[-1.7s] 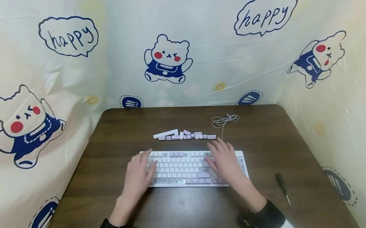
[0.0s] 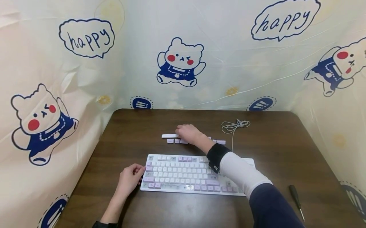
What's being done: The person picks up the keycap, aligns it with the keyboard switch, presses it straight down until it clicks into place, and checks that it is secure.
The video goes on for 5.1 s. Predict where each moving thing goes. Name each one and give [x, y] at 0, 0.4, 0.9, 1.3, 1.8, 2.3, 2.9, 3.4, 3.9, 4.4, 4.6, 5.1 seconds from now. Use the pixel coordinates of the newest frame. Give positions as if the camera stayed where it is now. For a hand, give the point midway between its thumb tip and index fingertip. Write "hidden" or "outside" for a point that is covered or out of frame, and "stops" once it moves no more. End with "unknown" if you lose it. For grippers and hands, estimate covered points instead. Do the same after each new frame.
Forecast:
long white spacebar keycap: [173, 136] [173, 134] [177, 136] [180, 144] [180, 158] [177, 172] [177, 179] [178, 184] stops
left hand: [139, 170] [138, 170] [138, 169] [138, 169] [151, 165] [164, 175] [160, 181] [160, 185] stops
right hand: [173, 136] [173, 135] [179, 138] [182, 146] [182, 160] [181, 174] [184, 181] [185, 185] stops

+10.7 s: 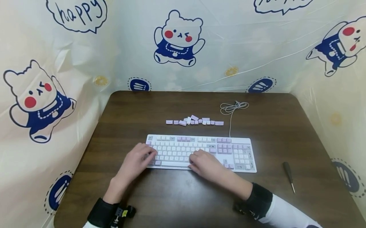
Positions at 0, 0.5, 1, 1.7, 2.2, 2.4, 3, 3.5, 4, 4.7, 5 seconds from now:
small purple keycap: [213, 123] [213, 123] [213, 123] [213, 123] [211, 123] [211, 123] [225, 131] [250, 144] stops
left hand: [151, 154] [142, 136] stops
right hand: [184, 166] [193, 164] [218, 144] [211, 126] [206, 125] [205, 124] [219, 133] [242, 146] [242, 148] stops

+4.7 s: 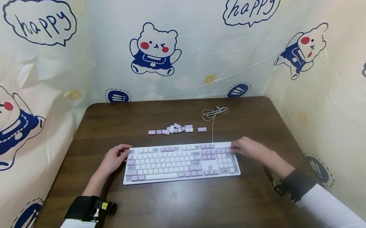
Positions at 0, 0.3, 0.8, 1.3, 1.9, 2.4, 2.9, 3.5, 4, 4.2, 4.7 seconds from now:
small white keycap: [188, 130] [188, 130] [188, 130] [188, 130] [188, 130] [188, 130] [188, 133] [188, 135] [190, 136] [191, 137] [198, 138]
right hand: [225, 153] [226, 154] [226, 154] [226, 152] [199, 139] [185, 130] [183, 133] [182, 137] [185, 138] [186, 138] [193, 139]

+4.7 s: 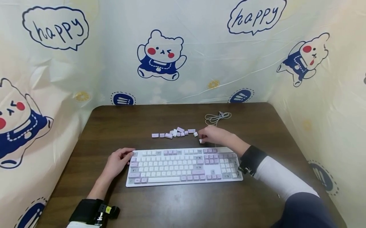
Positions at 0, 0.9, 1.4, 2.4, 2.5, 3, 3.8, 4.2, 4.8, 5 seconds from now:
small white keycap: [201, 141] [232, 157] [230, 158] [225, 156] [225, 156] [226, 155] [226, 160] stops
right hand: [196, 142] [227, 159] [227, 161] [223, 158] [222, 157] [223, 158] [218, 146] [208, 140] [194, 134] [192, 134]

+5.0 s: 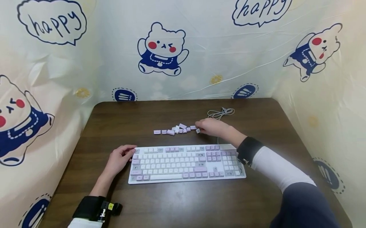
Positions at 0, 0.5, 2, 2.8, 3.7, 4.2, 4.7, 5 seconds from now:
small white keycap: [198, 131] [198, 132] [202, 147] [201, 147] [202, 148] [202, 148] [198, 149] [198, 149]
right hand: [194, 131] [192, 132] [197, 148] [196, 149] [197, 149] [197, 149] [192, 144] [178, 132]

